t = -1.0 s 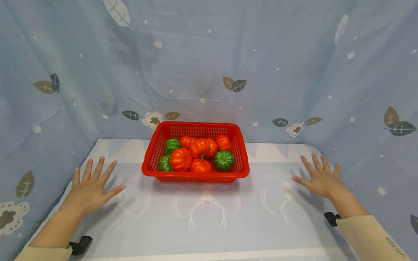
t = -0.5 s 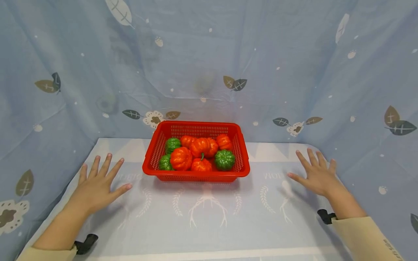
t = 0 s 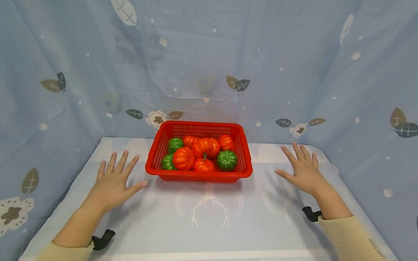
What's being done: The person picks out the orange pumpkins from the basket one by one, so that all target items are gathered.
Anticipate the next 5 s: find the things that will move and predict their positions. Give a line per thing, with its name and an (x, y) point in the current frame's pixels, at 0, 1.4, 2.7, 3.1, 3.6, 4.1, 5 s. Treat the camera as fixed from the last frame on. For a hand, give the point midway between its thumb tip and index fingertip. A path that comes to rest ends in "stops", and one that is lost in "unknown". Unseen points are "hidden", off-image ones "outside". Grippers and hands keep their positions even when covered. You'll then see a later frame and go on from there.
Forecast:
orange toy pumpkin: (202, 147) (202, 147) (202, 148) (202, 148) (208, 143) (238, 130) (264, 146)
left hand: (140, 169) (154, 156) (153, 158) stops
right hand: (277, 159) (220, 143) (200, 144) (200, 145) (206, 138) (239, 128) (266, 142)

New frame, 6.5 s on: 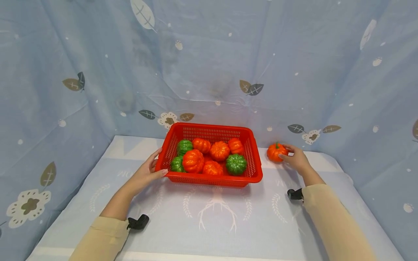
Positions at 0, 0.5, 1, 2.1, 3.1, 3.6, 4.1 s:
right hand: (280, 150) (281, 151) (281, 151) (269, 147) (198, 152) (187, 153) (187, 154)

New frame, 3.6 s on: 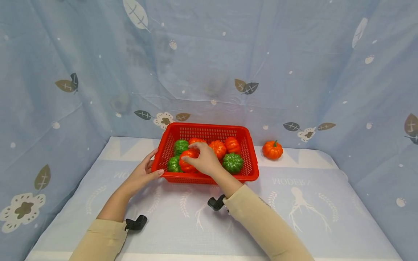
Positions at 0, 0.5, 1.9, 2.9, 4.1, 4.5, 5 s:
orange toy pumpkin: (189, 161) (189, 160) (239, 149) (294, 151) stops
right hand: (184, 153) (184, 154) (236, 144) (294, 147) (297, 152) stops

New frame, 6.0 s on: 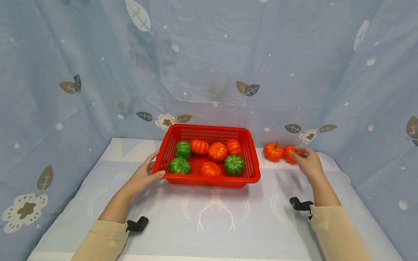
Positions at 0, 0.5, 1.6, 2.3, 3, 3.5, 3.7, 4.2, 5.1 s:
orange toy pumpkin: (210, 170) (210, 170) (210, 170) (210, 170) (210, 167) (213, 162) (217, 158) (240, 148) (295, 152)
right hand: (292, 151) (275, 151) (212, 157) (202, 162) (202, 164) (207, 155) (212, 151) (239, 141) (300, 146)

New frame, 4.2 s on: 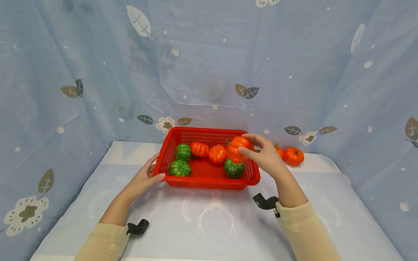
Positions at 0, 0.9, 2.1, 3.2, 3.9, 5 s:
orange toy pumpkin: (240, 149) (295, 154) (317, 157) stops
right hand: (238, 143) (299, 147) (322, 156) (321, 160) (320, 160) (302, 154)

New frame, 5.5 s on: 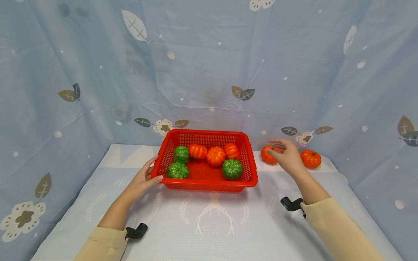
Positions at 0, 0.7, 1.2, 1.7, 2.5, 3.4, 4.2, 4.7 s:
orange toy pumpkin: (231, 151) (231, 151) (231, 151) (230, 150) (239, 141) (267, 146) (280, 167) (277, 170)
right hand: (266, 147) (233, 147) (226, 147) (225, 150) (234, 141) (270, 145) (284, 164) (281, 167)

